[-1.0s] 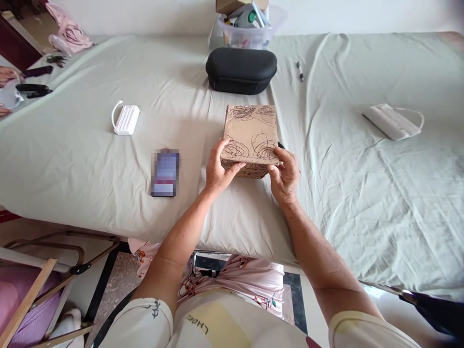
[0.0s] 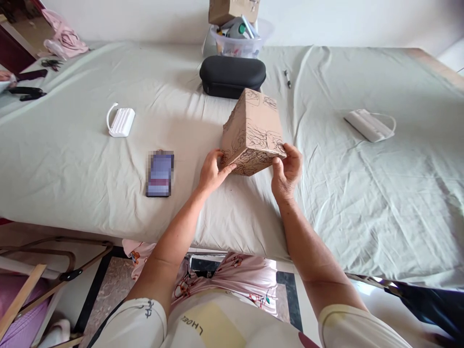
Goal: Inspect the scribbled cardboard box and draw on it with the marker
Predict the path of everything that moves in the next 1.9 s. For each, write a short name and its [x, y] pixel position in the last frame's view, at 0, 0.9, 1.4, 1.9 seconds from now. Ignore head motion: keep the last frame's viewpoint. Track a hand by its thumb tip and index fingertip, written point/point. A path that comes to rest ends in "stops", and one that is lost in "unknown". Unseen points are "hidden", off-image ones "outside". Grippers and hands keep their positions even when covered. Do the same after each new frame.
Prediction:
scribbled cardboard box: [253, 132] [242, 129] [235, 124] [246, 131]
left hand: [235, 164]/[223, 156] [221, 159]/[219, 163] [225, 157]/[219, 164] [240, 166]/[235, 169]
right hand: [274, 160]/[282, 144] [248, 167]/[255, 168] [253, 161]/[259, 163] [247, 166]/[259, 147]

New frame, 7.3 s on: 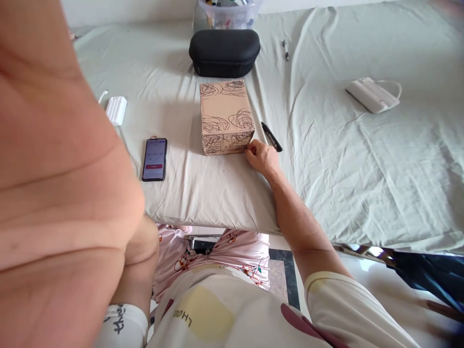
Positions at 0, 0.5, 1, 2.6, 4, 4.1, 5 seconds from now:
scribbled cardboard box: [226, 117] [225, 118] [227, 117] [242, 108] [232, 104] [229, 109] [238, 112]

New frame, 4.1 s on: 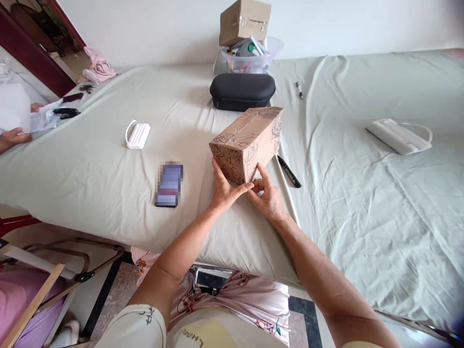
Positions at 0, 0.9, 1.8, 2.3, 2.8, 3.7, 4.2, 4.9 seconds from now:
scribbled cardboard box: [246, 143] [256, 146] [249, 157] [250, 152] [247, 150] [252, 147] [256, 164] [255, 162]
right hand: [246, 186]/[258, 160] [250, 182]/[260, 163] [289, 166]/[284, 173] [287, 165]/[282, 168] [274, 175]/[272, 173] [279, 169]/[282, 174] [302, 170]/[300, 175] [300, 170]/[301, 172]

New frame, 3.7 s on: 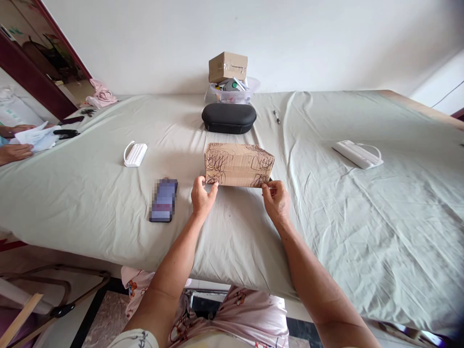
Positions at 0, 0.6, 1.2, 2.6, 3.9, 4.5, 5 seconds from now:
scribbled cardboard box: [239, 165] [242, 179] [241, 178] [242, 174] [238, 168] [233, 165] [232, 164]
left hand: [215, 183]/[206, 181] [208, 185]/[205, 179] [226, 192]/[234, 187] [223, 191]/[225, 178] [213, 184]/[204, 172] [209, 181]/[196, 170] [207, 179]/[195, 170]
right hand: [262, 184]/[266, 188] [280, 184]/[279, 188] [278, 184]/[280, 186] [275, 184]/[271, 178] [253, 190]/[258, 185] [255, 186]/[261, 181] [265, 185]/[269, 177]

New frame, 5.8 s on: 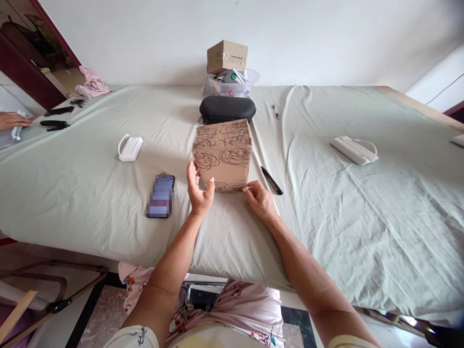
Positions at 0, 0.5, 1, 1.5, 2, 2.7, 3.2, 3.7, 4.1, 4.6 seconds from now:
scribbled cardboard box: [223, 156] [229, 159] [225, 159] [229, 156] [226, 157] [242, 158] [239, 159] [234, 158] [229, 165] [230, 167]
left hand: [211, 178]/[190, 161] [213, 177]/[202, 166] [225, 181]/[190, 162] [237, 189]/[199, 165] [237, 191]/[202, 166] [235, 194]/[223, 168] [231, 192]/[230, 169] [231, 187]/[209, 160] [226, 185]/[222, 169] [228, 188]/[225, 176]
right hand: [243, 188]/[248, 190] [239, 193]/[247, 198] [235, 197]/[234, 198] [236, 196]/[236, 198] [236, 198]/[236, 200] [241, 193]/[243, 195] [272, 191]/[280, 168] [259, 189]/[265, 173] [247, 188]/[251, 192] [249, 190]/[256, 175]

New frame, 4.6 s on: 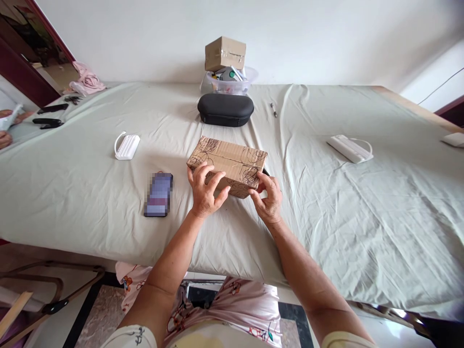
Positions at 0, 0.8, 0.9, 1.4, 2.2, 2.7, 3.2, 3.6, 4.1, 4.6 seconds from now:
scribbled cardboard box: [228, 165] [230, 162] [230, 162] [226, 163] [235, 158] stops
left hand: [227, 186]/[224, 174] [234, 192]/[233, 176] [233, 192]/[232, 176] [226, 187]/[221, 175] [217, 179]/[215, 169] [212, 185]/[210, 174] [217, 186]/[209, 174] [224, 189]/[210, 180] [226, 187]/[208, 175] [211, 183]/[210, 178]
right hand: [248, 189]/[255, 173] [245, 192]/[240, 179] [249, 188]/[248, 173] [253, 180]/[251, 179] [264, 176]/[264, 169] [250, 181]/[251, 173] [245, 189]/[247, 190] [234, 191]/[247, 190] [233, 186]/[250, 190] [246, 187]/[248, 189]

